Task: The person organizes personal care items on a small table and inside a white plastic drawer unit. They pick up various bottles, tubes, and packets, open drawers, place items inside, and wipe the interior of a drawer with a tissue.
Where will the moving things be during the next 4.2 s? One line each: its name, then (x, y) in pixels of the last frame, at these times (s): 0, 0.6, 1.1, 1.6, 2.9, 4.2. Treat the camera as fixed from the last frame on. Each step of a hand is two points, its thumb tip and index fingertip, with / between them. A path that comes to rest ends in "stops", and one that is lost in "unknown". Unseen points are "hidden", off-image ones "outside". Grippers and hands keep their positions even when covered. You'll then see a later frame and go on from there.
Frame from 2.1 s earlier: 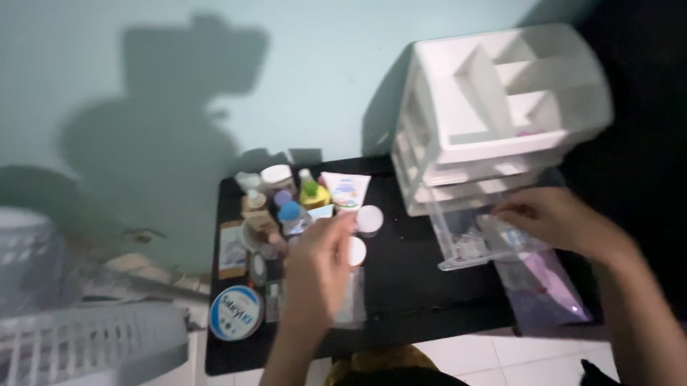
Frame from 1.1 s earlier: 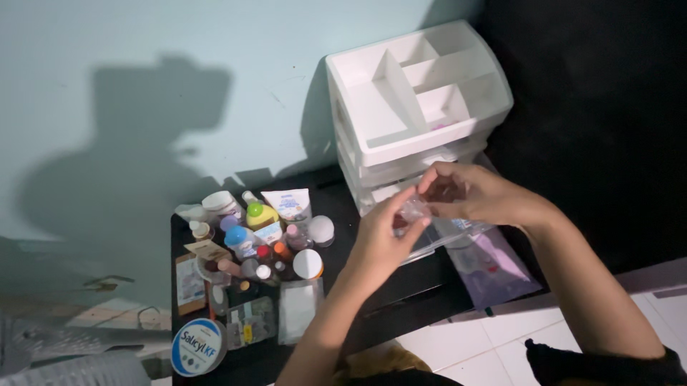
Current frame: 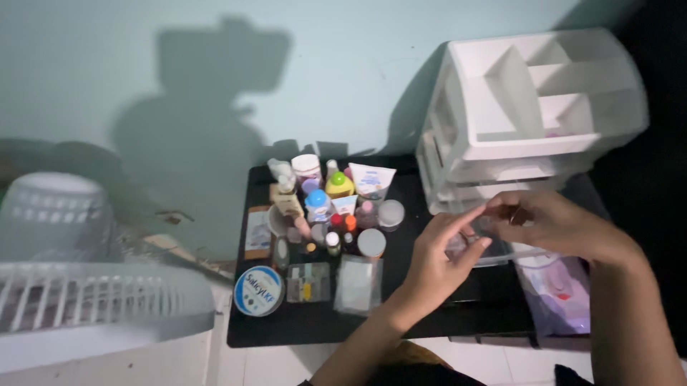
small crinkled clear plastic bag: (464, 238) (399, 244) (358, 248) (272, 226) (269, 224) (294, 261)
left hand: (486, 243)/(481, 207) (414, 241)/(405, 215) (382, 237)/(373, 215) (274, 221)/(281, 210) (282, 207)/(284, 198) (291, 257)/(297, 230)
right hand: (487, 228)/(483, 225) (426, 227)/(414, 221) (395, 179)/(388, 162) (316, 165)/(316, 154) (373, 186)/(376, 175) (355, 234)/(347, 219)

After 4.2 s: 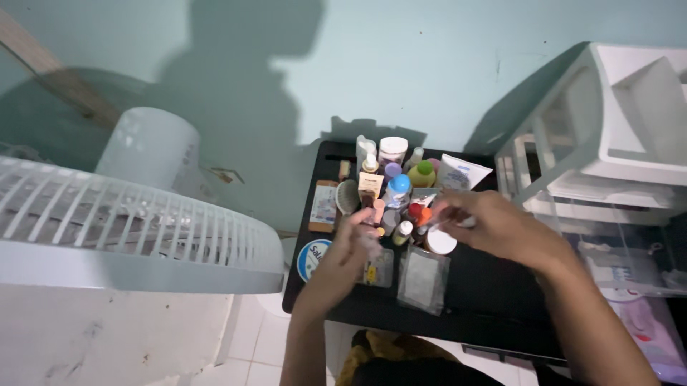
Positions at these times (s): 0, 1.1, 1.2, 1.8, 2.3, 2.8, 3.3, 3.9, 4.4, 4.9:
small crinkled clear plastic bag: (368, 247) (440, 277) (435, 274) (342, 230) (339, 228) (348, 231) stops
small translucent cap: (676, 280) (676, 280) (676, 280) (676, 280) (676, 280) (676, 280) (676, 280) (603, 257) (547, 239) (319, 217)
left hand: (368, 242)/(370, 216) (450, 284)/(442, 261) (443, 281)/(438, 261) (346, 232)/(337, 218) (334, 223)/(326, 217) (343, 225)/(341, 217) (457, 239)/(462, 226) (593, 266)/(598, 253) (564, 255)/(557, 224) (329, 221)/(317, 204)
right hand: (440, 230)/(430, 214) (451, 248)/(440, 223) (458, 247)/(448, 221) (491, 251)/(488, 227) (485, 249)/(480, 228) (483, 248)/(478, 224) (664, 239)/(659, 235) (652, 247)/(644, 242) (631, 245)/(627, 239) (611, 243)/(612, 242)

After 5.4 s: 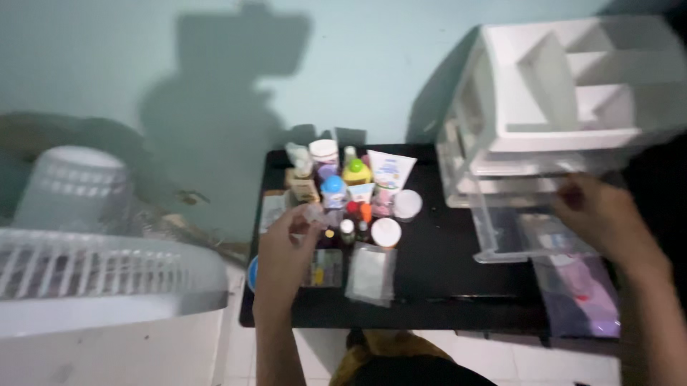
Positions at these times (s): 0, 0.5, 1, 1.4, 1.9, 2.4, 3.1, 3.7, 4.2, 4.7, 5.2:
small translucent cap: (312, 213) (307, 211) (284, 228) (282, 228) (279, 225) hidden hidden hidden hidden hidden hidden
pink lip gloss tube: (301, 223) (301, 223) (301, 223) (301, 223) (301, 223) (309, 228) (320, 235) (311, 232) (314, 229) (316, 228) (320, 229)
small dark bottle with gold cap: (330, 234) (330, 234) (330, 234) (330, 234) (330, 234) (330, 234) (330, 234) (346, 254) (332, 242) stops
left hand: (317, 226)/(306, 209) (319, 217)/(311, 210) (290, 233)/(281, 220) (293, 235)/(283, 228) (286, 232)/(273, 216) (343, 252)/(342, 245) (332, 240)/(330, 227) (314, 231)/(310, 218) (316, 231)/(312, 216) (318, 236)/(312, 215) (301, 248)/(295, 229)
right hand: (561, 208)/(570, 195) (407, 241)/(407, 237) (355, 241)/(357, 241) (359, 254)/(353, 244) (376, 253)/(358, 241) (366, 254)/(359, 247) (370, 252)/(368, 246) (356, 258)/(366, 253) (341, 248)/(349, 239) (336, 247)/(343, 228) (324, 286)/(333, 261)

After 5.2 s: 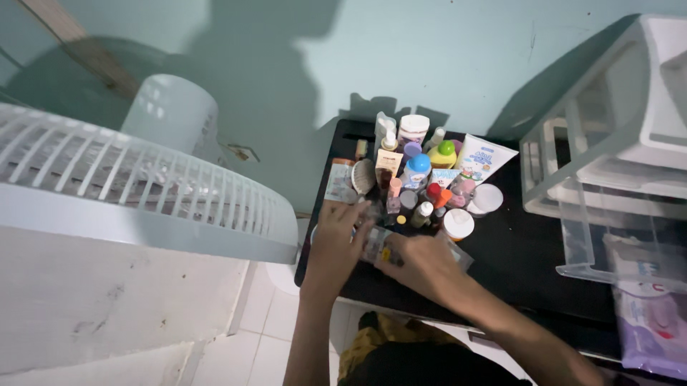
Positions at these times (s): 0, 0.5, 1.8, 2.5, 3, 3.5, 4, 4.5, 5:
clear box of colorful clips: (378, 248) (386, 254) (390, 265) (396, 255) (408, 256) (418, 261) (435, 263) stops
small clear packet with yellow item: (388, 254) (476, 250) (491, 264) (491, 264) (491, 264) (491, 264) (491, 264) (491, 264) hidden
left hand: (370, 224)/(367, 202) (388, 280)/(388, 243) (393, 294)/(379, 245) (397, 272)/(380, 230) (383, 242)/(398, 247) (397, 248)/(409, 250) (417, 246)/(431, 245) (412, 249)/(423, 239) (441, 295)/(431, 225)
right hand: (380, 266)/(389, 243) (460, 258)/(488, 257) (405, 299)/(403, 233) (416, 288)/(410, 231) (428, 283)/(428, 225) (483, 257)/(469, 231) (460, 278)/(436, 249) (452, 301)/(454, 233) (459, 297)/(456, 239)

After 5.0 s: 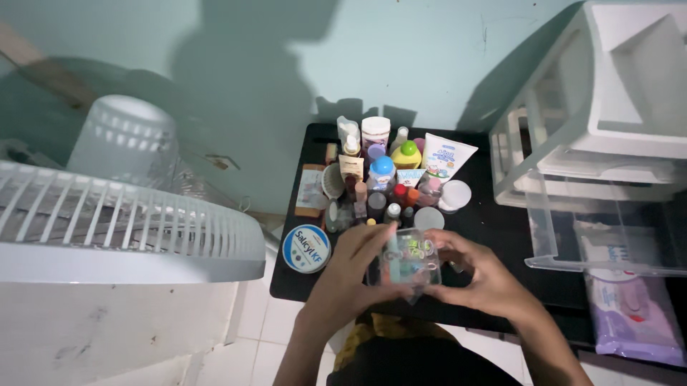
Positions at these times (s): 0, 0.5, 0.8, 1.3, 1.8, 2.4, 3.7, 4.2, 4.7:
purple baby wipes pack: (625, 294) (625, 294) (625, 294) (625, 294) (625, 294) (625, 294) (625, 294) (625, 294) (603, 279)
clear plastic drawer: (610, 225) (610, 225) (610, 225) (610, 225) (610, 225) (610, 225) (624, 219) (601, 184) (574, 180)
clear box of colorful clips: (406, 261) (400, 267) (402, 266) (387, 270) (357, 259) (368, 259) (346, 250) stops
small clear packet with yellow item: hidden hidden hidden hidden (454, 256) (401, 264) (347, 250) stops
left hand: (407, 294)/(393, 224) (411, 305)/(412, 244) (404, 308)/(412, 254) (387, 302)/(391, 241) (358, 284)/(353, 236) (354, 280)/(360, 241) (556, 250)/(547, 202) (537, 183)/(527, 161) (533, 181)/(514, 179)
right hand: (431, 293)/(425, 235) (423, 302)/(419, 242) (428, 298)/(420, 239) (425, 290)/(414, 236) (451, 274)/(451, 240) (395, 276)/(389, 248) (652, 260)/(663, 253) (638, 211)/(651, 194) (584, 241)/(616, 219)

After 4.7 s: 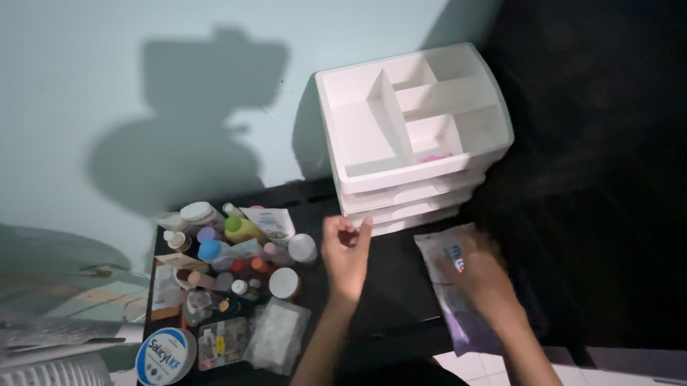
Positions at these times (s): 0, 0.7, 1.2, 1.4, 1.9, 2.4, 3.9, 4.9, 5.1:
purple baby wipes pack: (464, 287) (473, 290) (491, 306) (484, 291) (412, 327) (345, 349) (366, 332) stops
clear drawer with toiletries: (408, 223) (402, 225) (412, 229) (415, 239) (415, 248) stops
packet of cotton swabs: hidden hidden (424, 229) (424, 229) (424, 229) (424, 229) (424, 229) (421, 225) (409, 234)
left hand: (368, 221)/(354, 223) (397, 224)/(403, 220) (406, 245)/(411, 240) (408, 260)/(412, 254) (375, 280)/(412, 301) (309, 332)/(330, 315) (367, 346)/(365, 317) (348, 310)/(347, 300) (328, 308)/(331, 294)
right hand: (436, 257)/(460, 226) (440, 296)/(462, 270) (467, 307)/(466, 291) (498, 320)/(499, 304) (448, 356)/(443, 334) (354, 360)/(353, 301) (387, 324)/(404, 290) (420, 239)/(422, 231) (422, 246)/(424, 234)

